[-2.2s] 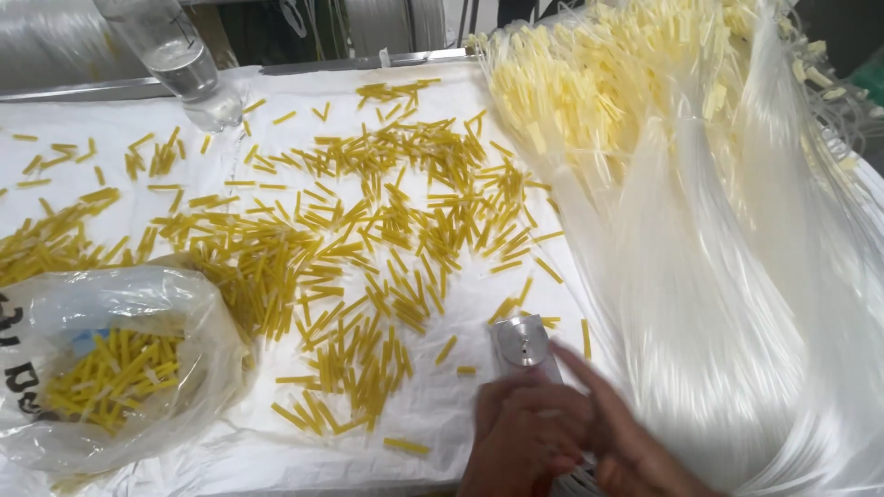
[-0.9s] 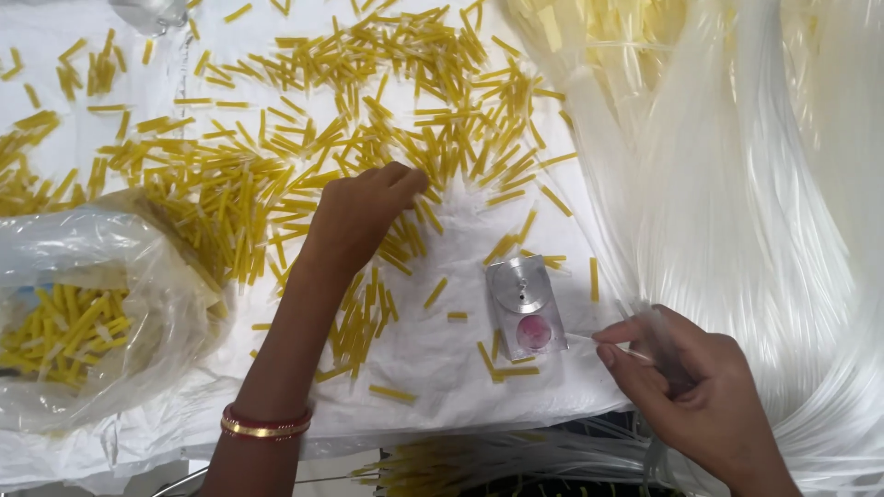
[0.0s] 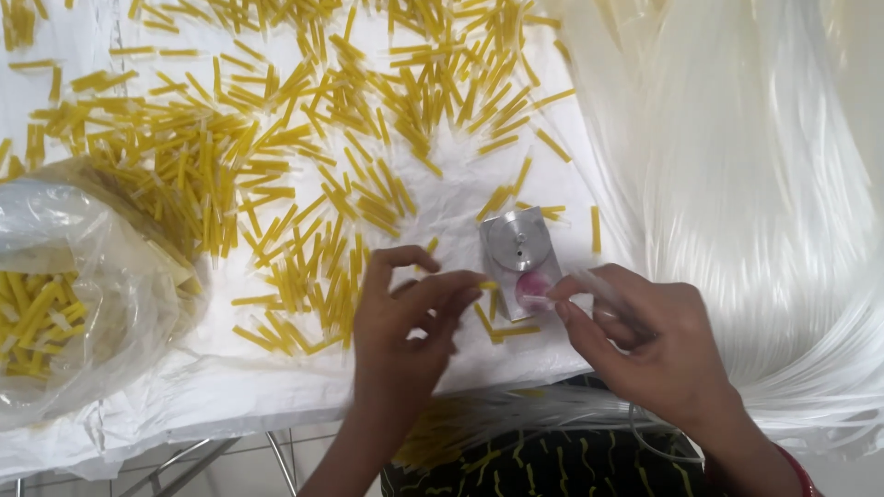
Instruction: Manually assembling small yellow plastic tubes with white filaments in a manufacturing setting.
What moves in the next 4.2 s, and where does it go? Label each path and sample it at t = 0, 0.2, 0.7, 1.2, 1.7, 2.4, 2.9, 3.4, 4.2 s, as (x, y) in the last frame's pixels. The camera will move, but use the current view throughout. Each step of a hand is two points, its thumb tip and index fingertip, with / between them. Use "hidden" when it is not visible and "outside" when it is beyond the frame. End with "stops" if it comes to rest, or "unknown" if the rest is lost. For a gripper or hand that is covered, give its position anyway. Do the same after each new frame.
bunch of translucent white filaments: (605, 295) (610, 320) (602, 344) (582, 319) (565, 335) (630, 331) (662, 280) (628, 298) (609, 336)
small yellow plastic tube: (485, 286) (509, 316) (504, 326) (510, 321) (516, 341) (485, 341) hidden hidden hidden
small yellow plastic tube: hidden hidden hidden hidden hidden hidden hidden (512, 290) (526, 321)
left hand: (473, 293)/(473, 272) (502, 325)/(503, 308) (512, 334)/(506, 317) (500, 344)/(509, 328) (493, 360)/(515, 346) (525, 335)/(522, 329) (499, 160)/(494, 158) (498, 297)/(502, 283) (517, 326)/(512, 315)
right hand: (566, 310)/(557, 287) (563, 328)/(554, 305) (550, 332)/(547, 306) (538, 338)/(528, 319) (542, 353)/(511, 341) (595, 342)/(582, 330) (610, 292)/(607, 285) (577, 310)/(561, 289) (553, 330)/(548, 303)

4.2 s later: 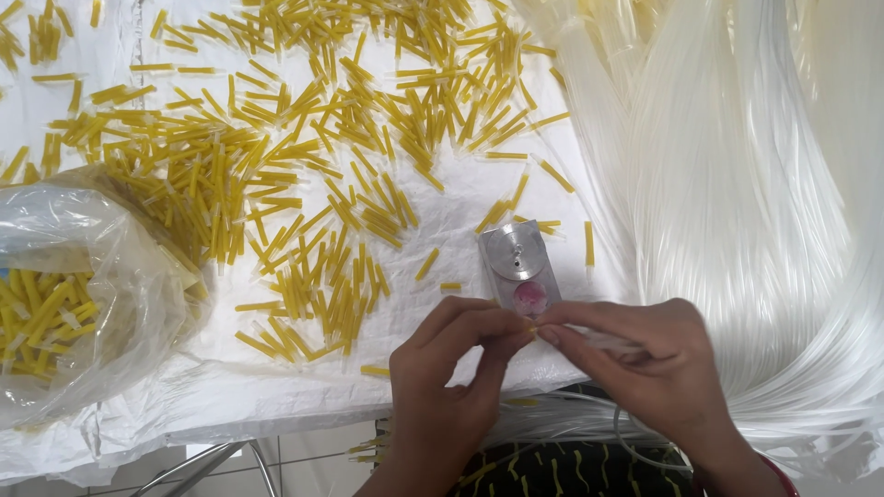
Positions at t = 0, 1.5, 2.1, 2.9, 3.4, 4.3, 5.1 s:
bunch of translucent white filaments: (610, 344) (629, 289) (611, 302) (569, 347) (571, 353) (673, 326) (579, 304)
small yellow plastic tube: hidden hidden (476, 312) (508, 344) (520, 355) hidden hidden
left hand: (522, 332)/(517, 322) (361, 218)/(375, 212) (461, 318)/(472, 292) (492, 368)/(505, 347) (496, 370)/(515, 354) (440, 311)/(454, 298) (460, 295)/(462, 274)
right hand: (556, 338)/(551, 312) (579, 312)/(581, 304) (571, 325)/(559, 305) (527, 360)/(521, 342) (535, 366)/(521, 379) (609, 340)/(599, 328) (558, 318)/(561, 306)

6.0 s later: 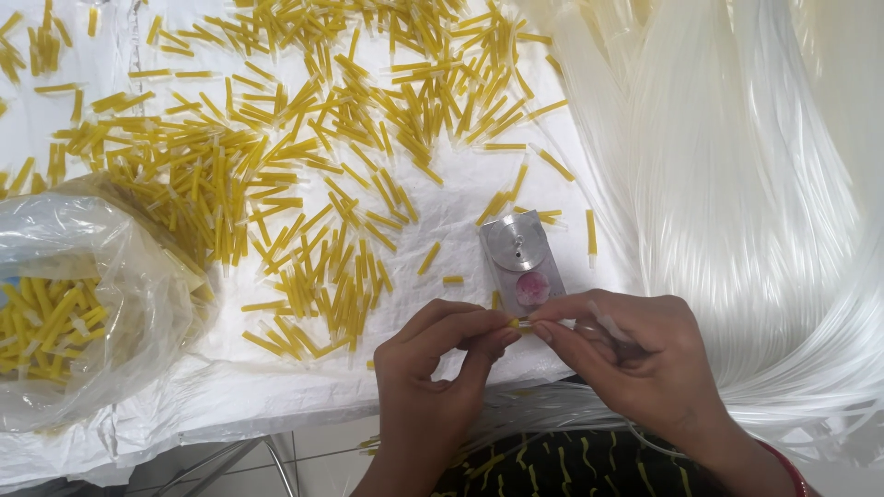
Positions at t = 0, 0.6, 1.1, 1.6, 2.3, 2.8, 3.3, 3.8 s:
bunch of translucent white filaments: (610, 327) (564, 332) (579, 329) (610, 349) (619, 285) (591, 296) (605, 304) (578, 305)
small yellow plastic tube: (512, 323) hidden hidden (474, 312) (526, 257) (506, 254) stops
left hand: (508, 336)/(503, 318) (500, 338)/(512, 324) (513, 351)/(518, 332) (506, 350)/(513, 334) (382, 240)/(398, 213) (475, 270)/(483, 251) (517, 304)/(518, 287) (514, 318)/(520, 301)
right hand: (550, 334)/(541, 317) (533, 337)/(527, 310) (541, 337)/(537, 351) (565, 350)/(550, 328) (587, 295)/(590, 287) (557, 301)/(575, 294) (559, 301)/(549, 279) (538, 314)/(537, 302)

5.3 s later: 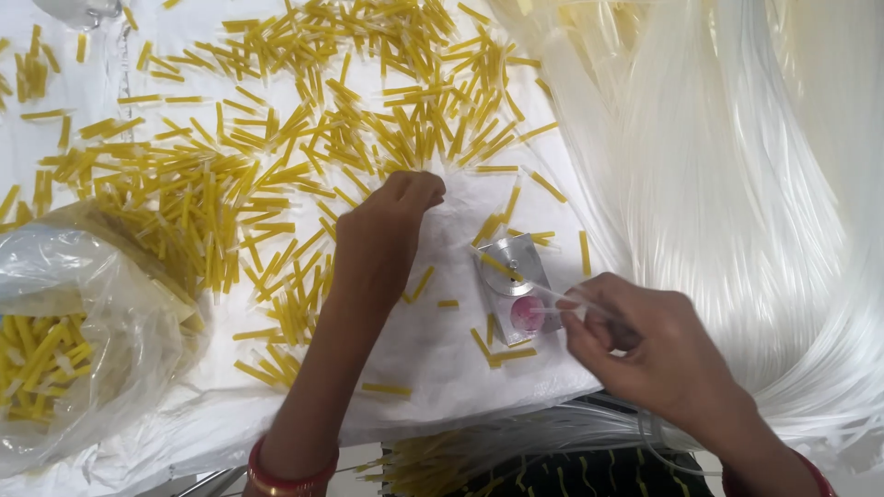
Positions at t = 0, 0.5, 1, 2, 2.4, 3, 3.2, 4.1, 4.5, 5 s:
bunch of translucent white filaments: (594, 309) (599, 320) (563, 340) (561, 363) (564, 401) (674, 301) (614, 310) (584, 356) (564, 355) (572, 346)
small yellow plastic tube: hidden (482, 310) (496, 337) (517, 368) hidden hidden hidden hidden hidden hidden
small yellow plastic tube: hidden hidden hidden hidden hidden hidden (416, 275) (515, 346) (512, 346) (495, 381)
left hand: (420, 208)/(435, 198) (467, 316)/(475, 297) (491, 349)/(484, 333) (498, 392)/(513, 372) (496, 399)/(501, 376) (384, 306)/(412, 287) (411, 294)/(423, 277) (506, 361)/(503, 343) (495, 359)/(498, 345) (489, 363)/(504, 351)
right hand: (568, 328)/(569, 312) (557, 324)/(543, 300) (523, 344)/(517, 315) (544, 374)/(533, 377) (522, 409)/(498, 382) (639, 311)/(641, 302) (600, 325)/(609, 309) (545, 355)/(540, 322) (525, 359)/(523, 336) (535, 356)/(521, 350)

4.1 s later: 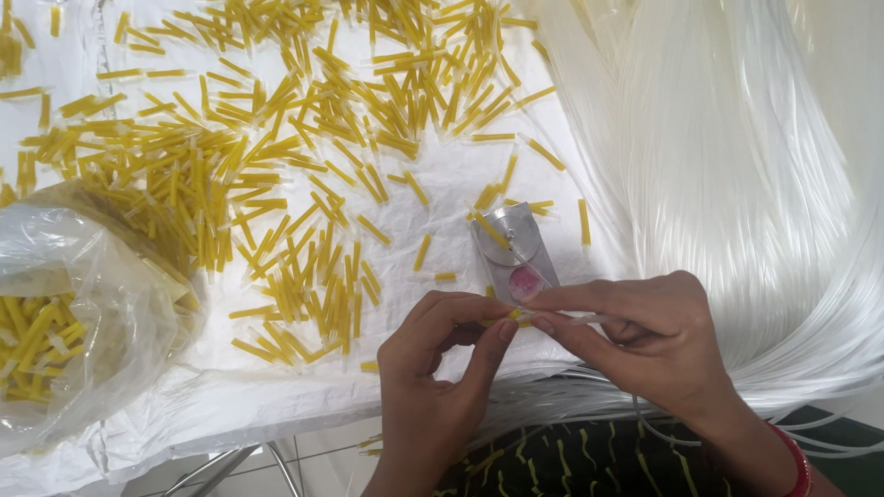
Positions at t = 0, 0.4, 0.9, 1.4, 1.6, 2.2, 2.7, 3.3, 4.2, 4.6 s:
bunch of translucent white filaments: (587, 319) (567, 320) (573, 312) (573, 319) (618, 332) (684, 229) (579, 281) (600, 274) (610, 277) (641, 291)
small yellow plastic tube: (515, 315) (512, 315) (495, 350) (479, 384) (472, 397) (440, 393) (440, 393) hidden hidden hidden
left hand: (508, 326)/(505, 309) (497, 326)/(499, 311) (490, 329)/(506, 316) (505, 343)/(518, 322) (480, 398)/(483, 375) (382, 155)/(400, 147) (399, 134)/(399, 126) (520, 284)/(517, 266) (540, 285)/(552, 268) (556, 279)/(563, 261)
right hand: (548, 320)/(542, 287) (527, 325)/(525, 303) (536, 323)/(522, 319) (536, 330)/(522, 337) (610, 257)/(574, 265) (656, 230)/(658, 211) (576, 296)/(569, 277) (572, 282)/(568, 255) (575, 275)/(563, 280) (585, 269)/(572, 274)

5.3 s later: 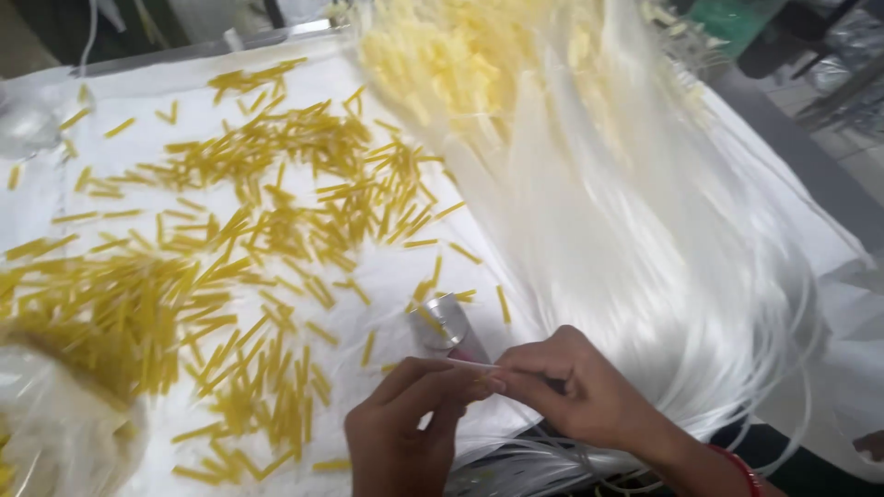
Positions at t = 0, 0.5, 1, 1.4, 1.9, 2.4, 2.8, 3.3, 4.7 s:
bunch of translucent white filaments: (539, 378) (521, 387) (537, 297) (509, 337) (487, 350) (506, 373) (498, 376) (488, 379) (504, 382)
small yellow plastic tube: (482, 378) (444, 415) (404, 453) (371, 485) (371, 485) hidden hidden hidden hidden
small yellow plastic tube: hidden hidden hidden hidden (406, 342) (451, 378) (444, 378) (444, 386) (445, 386)
left hand: (466, 389)/(477, 373) (472, 409)/(481, 393) (410, 481)/(391, 475) (333, 293)/(346, 293) (403, 355)/(401, 345) (447, 389)/(445, 376) (445, 390)/(442, 379) (434, 402)/(435, 389) (450, 411)/(447, 385)
right hand: (494, 380)/(490, 393) (482, 396)/(491, 411) (544, 297)/(502, 289) (504, 342)/(503, 332) (485, 362)/(488, 346) (477, 382)/(462, 357) (474, 385)/(462, 361) (463, 388)/(457, 375) (462, 385)/(458, 391)

